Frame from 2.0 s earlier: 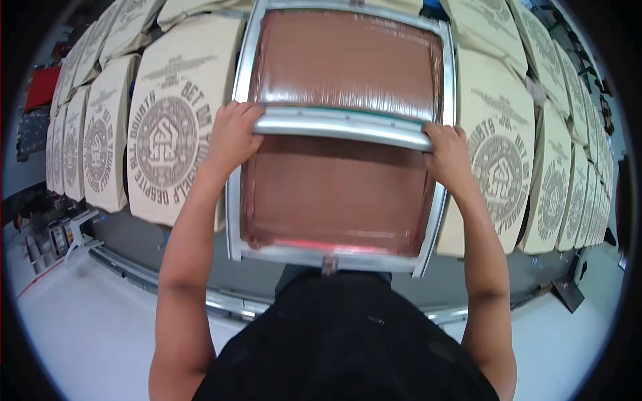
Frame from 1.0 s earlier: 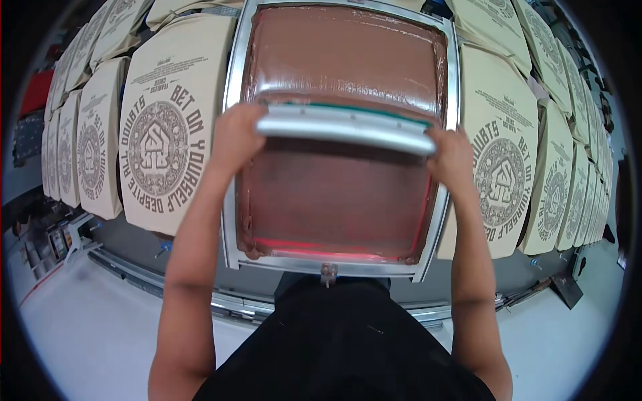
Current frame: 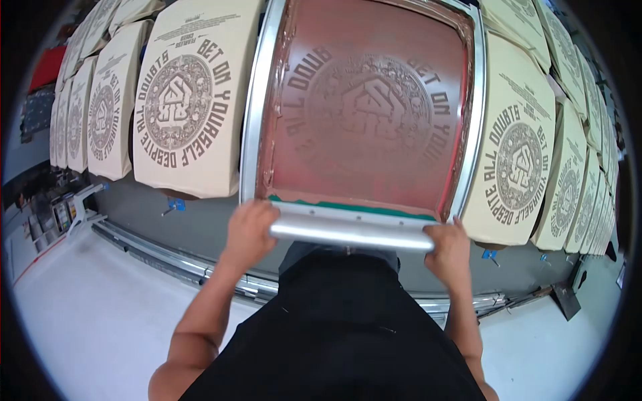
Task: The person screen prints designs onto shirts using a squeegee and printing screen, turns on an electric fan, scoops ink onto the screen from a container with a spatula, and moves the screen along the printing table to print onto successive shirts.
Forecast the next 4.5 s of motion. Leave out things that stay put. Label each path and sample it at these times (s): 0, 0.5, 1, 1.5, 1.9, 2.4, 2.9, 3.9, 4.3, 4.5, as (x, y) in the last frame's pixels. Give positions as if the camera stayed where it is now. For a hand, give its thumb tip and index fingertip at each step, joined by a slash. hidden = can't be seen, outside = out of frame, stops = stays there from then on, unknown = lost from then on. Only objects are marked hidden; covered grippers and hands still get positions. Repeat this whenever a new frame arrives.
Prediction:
aluminum squeegee with green blade: (350, 228) (379, 32) (367, 177) (356, 214) (387, 15) outside outside (355, 220) (372, 190) (425, 229)
aluminum-framed printing screen: (366, 108) (366, 108) (366, 108) (366, 108) (366, 108) (366, 108) (362, 109) (361, 89) (361, 89) (406, 114)
left hand: (270, 234)/(276, 218) (298, 23)/(304, 10) (267, 165)/(275, 147) (274, 216)/(280, 196) (315, 7)/outside (334, 50)/(317, 38) (351, 256)/(346, 263) (328, 254)/(320, 257) (235, 174)/(240, 165) (293, 209)/(293, 194)
right hand: (435, 253)/(426, 234) (465, 68)/(455, 46) (468, 197)/(456, 177) (435, 239)/(430, 219) (465, 49)/(456, 30) (468, 2)/outside outside (442, 247)/(446, 232) (457, 225)/(463, 210) (497, 250)/(503, 239)

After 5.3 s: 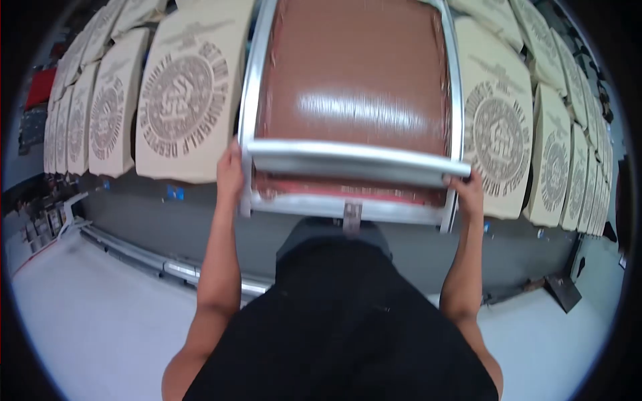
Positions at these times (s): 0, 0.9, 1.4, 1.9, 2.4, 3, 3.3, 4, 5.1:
aluminum squeegee with green blade: (358, 160) (340, 191) (363, 8) (353, 115) (342, 197) outside (356, 78) (353, 89) (344, 180)
left hand: (234, 145)/(240, 141) (261, 185)/(263, 164) (288, 8)/outside (268, 120)/(274, 98) (267, 204)/(271, 189) outside (271, 76)/(277, 59) (274, 93)/(282, 78) (268, 186)/(273, 169)
right hand: (445, 181)/(450, 167) (432, 210)/(425, 193) (438, 35)/(433, 21) (442, 140)/(433, 117) (422, 219)/(414, 202) (432, 21)/(423, 12) (449, 104)/(436, 87) (433, 117)/(423, 97) (424, 201)/(415, 181)

